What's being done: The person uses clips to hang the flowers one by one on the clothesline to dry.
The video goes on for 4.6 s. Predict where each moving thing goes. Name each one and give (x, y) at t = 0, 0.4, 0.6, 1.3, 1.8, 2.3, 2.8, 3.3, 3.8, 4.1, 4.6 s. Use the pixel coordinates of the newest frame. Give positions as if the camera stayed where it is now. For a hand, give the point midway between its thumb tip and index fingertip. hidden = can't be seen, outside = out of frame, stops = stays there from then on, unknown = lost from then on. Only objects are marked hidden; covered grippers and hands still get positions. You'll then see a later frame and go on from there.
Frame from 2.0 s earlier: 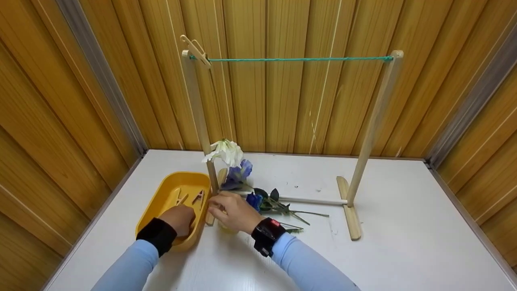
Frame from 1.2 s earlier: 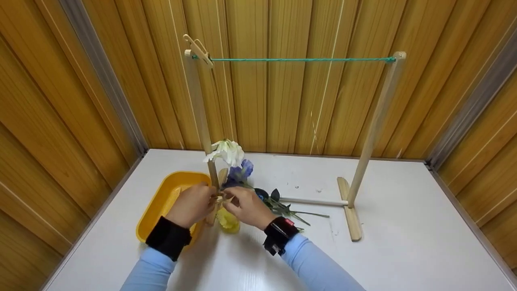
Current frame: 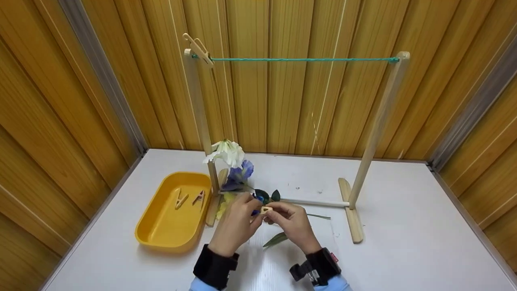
beige clothespin: (266, 210) (267, 211) (265, 211) (261, 206) (253, 198) (251, 196) stops
yellow flower with stem: (225, 205) (225, 205) (225, 205) hidden hidden hidden (230, 213) (222, 233) (220, 250) (234, 245) (248, 241)
left hand: (266, 214) (265, 216) (263, 215) (264, 206) (261, 200) (260, 199) stops
right hand: (270, 212) (275, 212) (275, 212) (271, 214) (278, 215) (295, 228) (296, 234) (290, 220) (298, 206) (307, 199) (315, 195)

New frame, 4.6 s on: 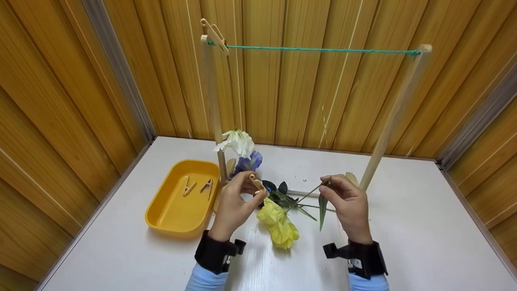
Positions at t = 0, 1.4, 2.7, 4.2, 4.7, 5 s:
yellow flower with stem: (279, 224) (316, 229) (351, 224) (349, 220) stops
right hand: (325, 187) (317, 194) (285, 213) (300, 223) (303, 225) (302, 217)

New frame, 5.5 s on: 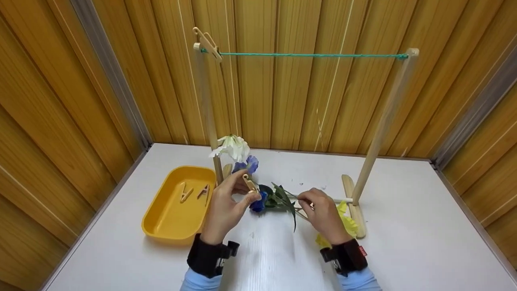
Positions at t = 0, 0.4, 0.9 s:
beige clothespin: (251, 184) (250, 172) hidden
yellow flower with stem: (345, 222) (320, 221) hidden
left hand: (260, 186) (260, 175) unknown
right hand: (303, 204) (304, 187) unknown

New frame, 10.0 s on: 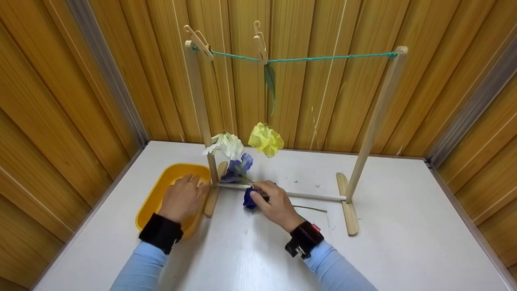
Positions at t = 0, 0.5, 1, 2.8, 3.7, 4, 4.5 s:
beige clothespin: (180, 191) (180, 191) (180, 191) hidden hidden (237, 182) (253, 190)
left hand: (206, 183) (194, 169) (189, 172) (189, 197) (220, 194) (242, 190) (259, 192)
right hand: (255, 191) (244, 187) (229, 187) (223, 197) (245, 195) (254, 197) (262, 204)

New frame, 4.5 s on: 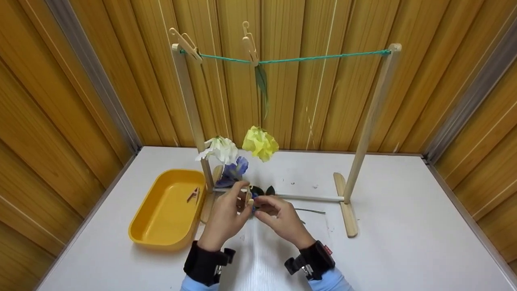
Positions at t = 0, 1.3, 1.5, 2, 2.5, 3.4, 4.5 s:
light purple flower with stem: (234, 171) (234, 171) (234, 171) (234, 171) (234, 171) (231, 169) (262, 161)
right hand: (258, 209) (264, 217) (271, 214) (295, 211) (301, 222) (305, 211) (340, 188)

